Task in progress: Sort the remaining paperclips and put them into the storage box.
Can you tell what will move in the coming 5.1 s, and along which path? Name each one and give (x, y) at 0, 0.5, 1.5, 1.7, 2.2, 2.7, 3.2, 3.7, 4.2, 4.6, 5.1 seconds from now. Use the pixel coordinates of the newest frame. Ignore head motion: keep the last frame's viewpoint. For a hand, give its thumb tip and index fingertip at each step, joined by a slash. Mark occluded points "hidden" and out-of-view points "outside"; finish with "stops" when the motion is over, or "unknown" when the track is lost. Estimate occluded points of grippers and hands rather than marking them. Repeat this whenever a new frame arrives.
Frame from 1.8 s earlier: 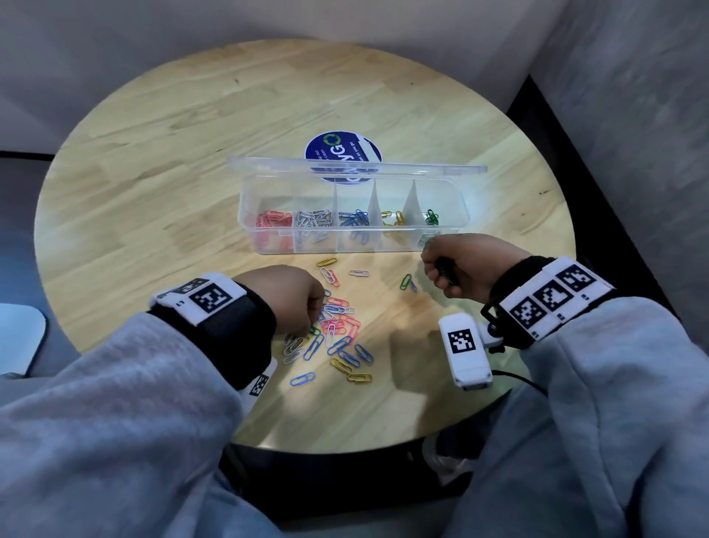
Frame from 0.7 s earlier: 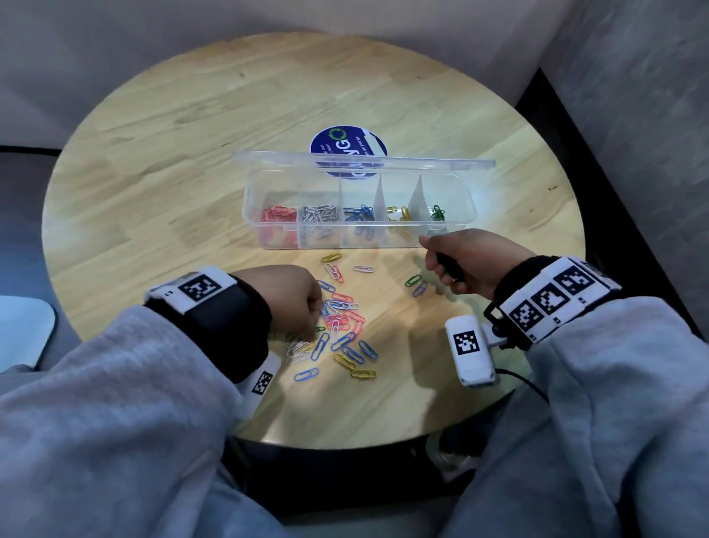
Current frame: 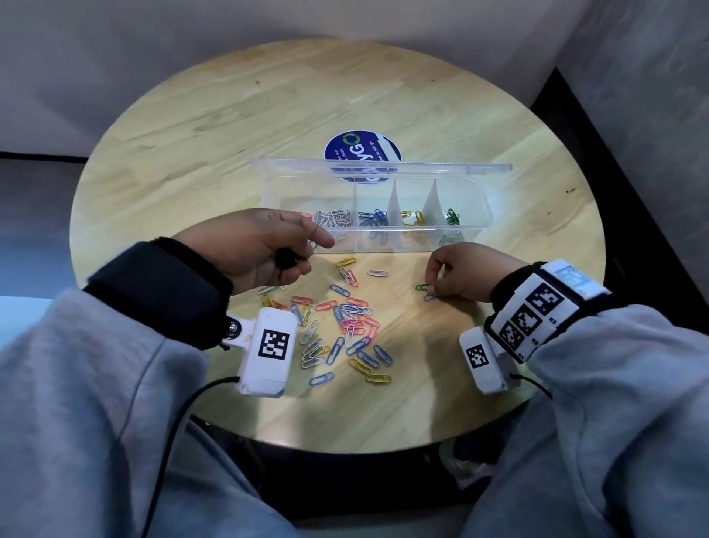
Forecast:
bunch of green paperclips: (287, 258) (297, 265) (456, 207) (470, 200) hidden hidden hidden hidden hidden hidden hidden
bunch of green paperclips: (467, 279) (459, 286) (504, 207) (499, 199) hidden hidden hidden hidden hidden hidden hidden
blue paperclip: (430, 297) (430, 297) (430, 297) (430, 297) (430, 297) (430, 297) (432, 319) hidden hidden hidden hidden
left hand: (315, 254)/(328, 247) (311, 249)/(330, 240) (469, 189)/(471, 186) (488, 179)/(488, 180) (449, 227)/(461, 222) (352, 327)/(354, 314) (341, 312)/(342, 301) (348, 324)/(334, 318) (335, 308)/(333, 305) (343, 344)/(338, 342) (344, 353)/(332, 341)
right hand: (429, 293)/(430, 287) (432, 283)/(438, 277) (511, 195)/(502, 180) (510, 183)/(520, 172) (507, 197)/(505, 197) (460, 306)/(444, 297) (447, 315)/(446, 316) (427, 304)/(416, 314) (412, 323)/(412, 337) (379, 354)/(405, 343) (389, 335)/(397, 334)

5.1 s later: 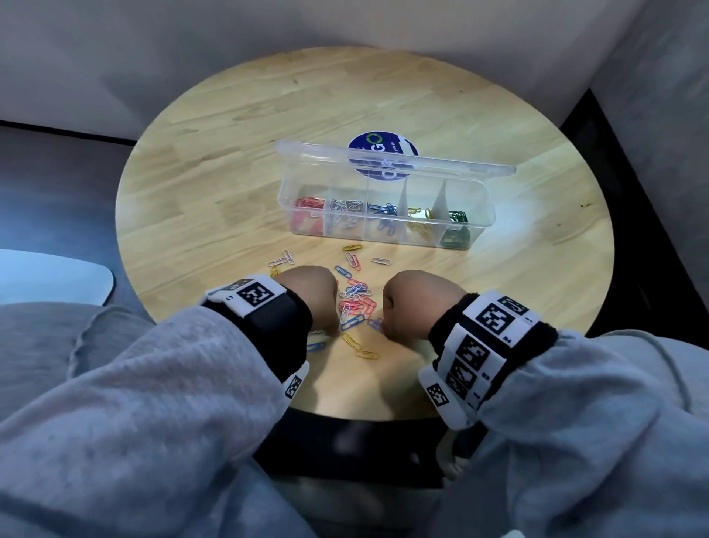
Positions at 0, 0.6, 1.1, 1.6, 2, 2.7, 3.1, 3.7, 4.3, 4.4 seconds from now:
bunch of blue paperclips: hidden hidden hidden (402, 290) hidden hidden hidden (409, 277) hidden hidden
left hand: (337, 327)/(329, 316) (332, 323)/(329, 318) (320, 244)/(311, 235) (293, 235)/(309, 229) (319, 274)/(323, 273) (300, 297)/(307, 290) (301, 299)/(307, 294) (325, 255)/(318, 248) (338, 269)/(348, 260) (339, 278)/(350, 267)
right hand: (382, 316)/(390, 317) (383, 329)/(385, 330) (380, 291)/(377, 281) (387, 288)/(380, 281) (372, 312)/(370, 308) (383, 326)/(373, 328) (393, 327)/(398, 323) (398, 270)/(382, 264) (364, 294)/(353, 286) (366, 297)/(359, 290)

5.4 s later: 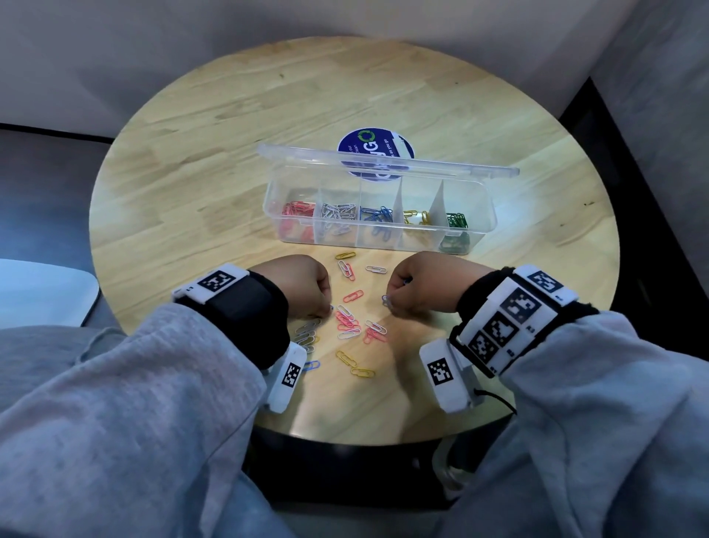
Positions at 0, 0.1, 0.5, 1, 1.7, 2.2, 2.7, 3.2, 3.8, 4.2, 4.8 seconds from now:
bunch of blue paperclips: hidden hidden (304, 276) (272, 272) hidden hidden hidden (206, 261) hidden hidden hidden
blue paperclip: (311, 365) (311, 365) (311, 365) (311, 365) (311, 365) (317, 361) (321, 294) hidden hidden hidden hidden
left hand: (330, 308)/(325, 306) (333, 304)/(328, 303) (324, 274)/(318, 268) (297, 259)/(304, 264) (248, 317)/(258, 315) (262, 321)/(263, 320) (265, 275)/(254, 279) (217, 247)/(219, 252) (264, 279)/(250, 294) (263, 326)/(252, 318) (279, 299)/(265, 301)
right hand: (389, 303)/(392, 310) (395, 306)/(387, 305) (405, 310)/(395, 306) (398, 313)/(392, 309) (322, 361)/(318, 353) (329, 354)/(324, 358) (323, 308)/(326, 301) (292, 289)/(300, 295) (285, 295)/(302, 291) (316, 276)/(330, 272) (339, 300)/(338, 303)

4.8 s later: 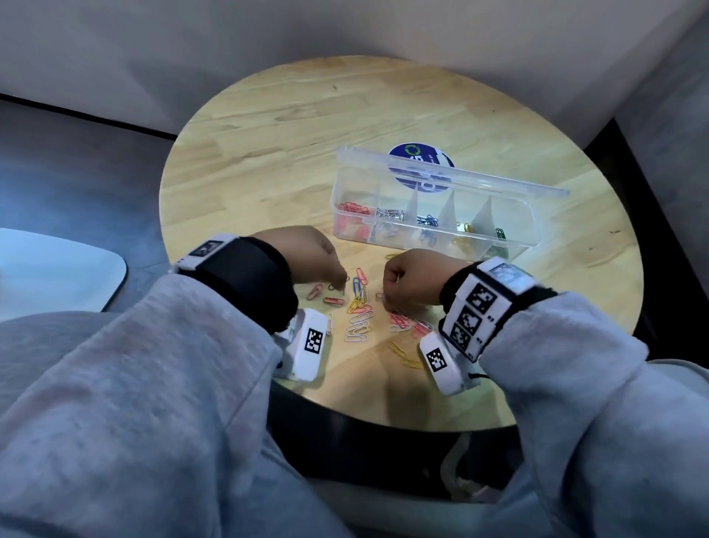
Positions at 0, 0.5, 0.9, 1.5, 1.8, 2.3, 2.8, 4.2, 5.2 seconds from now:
bunch of blue paperclips: hidden (323, 259) (321, 256) (305, 224) (312, 229) (355, 227) (391, 219) hidden hidden
bunch of blue paperclips: hidden (412, 273) (404, 276) (429, 274) (443, 273) (466, 272) (476, 229) hidden hidden
left hand: (343, 287)/(331, 287) (327, 256)/(327, 249) (330, 248)/(351, 247) (319, 205)/(333, 209) (327, 192)/(343, 206) (354, 175)/(386, 202) (389, 175)/(419, 198) (354, 263)/(362, 263) (381, 304)/(385, 296)
right hand: (392, 295)/(393, 297) (398, 265)/(404, 268) (384, 266)/(379, 266) (359, 287)/(367, 288) (377, 296)/(377, 295) (450, 260)/(444, 251) (476, 225)/(458, 208) (432, 343)/(431, 333) (403, 357)/(406, 352)

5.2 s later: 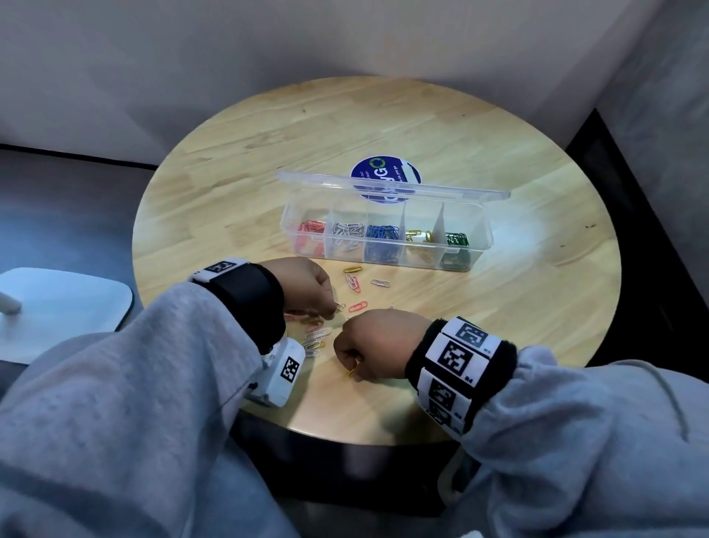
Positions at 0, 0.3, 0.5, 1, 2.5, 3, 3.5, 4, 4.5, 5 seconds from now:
bunch of yellow paperclips: hidden hidden hidden (379, 280) (388, 294) hidden hidden hidden hidden (390, 305)
yellow paperclip: (352, 270) (352, 270) (352, 270) (352, 270) (352, 270) (352, 270) (357, 264) (373, 296) (377, 308) (378, 287)
left hand: (330, 319)/(329, 311) (307, 274)/(322, 275) (283, 258)/(297, 258) (267, 290)/(284, 285) (299, 311)/(304, 305) (301, 293)/(317, 283) (292, 257)/(298, 267) (304, 307)/(310, 303) (306, 319)/(303, 316) (310, 332)/(304, 330)
right hand: (356, 371)/(356, 366) (359, 367)/(360, 371) (365, 361)/(365, 364) (377, 288)/(366, 282) (360, 281)/(375, 284) (361, 285)/(346, 266) (370, 290)/(356, 263) (381, 301)/(373, 292) (383, 312)/(389, 307) (381, 296)/(386, 292)

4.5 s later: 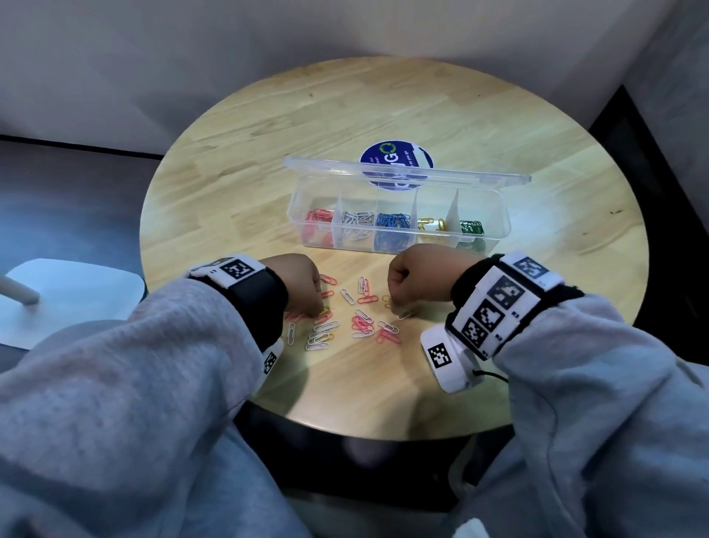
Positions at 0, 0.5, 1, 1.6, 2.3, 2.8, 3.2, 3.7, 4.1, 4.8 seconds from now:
bunch of yellow paperclips: hidden hidden (298, 277) (269, 245) (267, 244) (269, 256) (278, 256) (317, 255) (380, 225) hidden
bunch of yellow paperclips: hidden (401, 296) (417, 297) hidden hidden hidden hidden (446, 282) (473, 223) hidden
yellow paperclip: (388, 300) (383, 278) hidden hidden hidden hidden hidden hidden hidden hidden
left hand: (314, 311)/(311, 308) (319, 324)/(313, 323) (312, 277)/(302, 268) (270, 236)/(284, 236) (274, 235)/(289, 234) (274, 246)/(295, 238) (270, 267)/(303, 247) (314, 266)/(339, 242) (367, 236)/(398, 210) (401, 210)/(431, 188)
right hand: (394, 304)/(400, 299) (391, 288)/(397, 283) (395, 287)/(403, 276) (343, 339)/(338, 342) (357, 333)/(360, 332) (353, 341)/(350, 340) (379, 317)/(384, 313) (439, 264)/(426, 261) (475, 219)/(453, 204) (468, 198)/(452, 186)

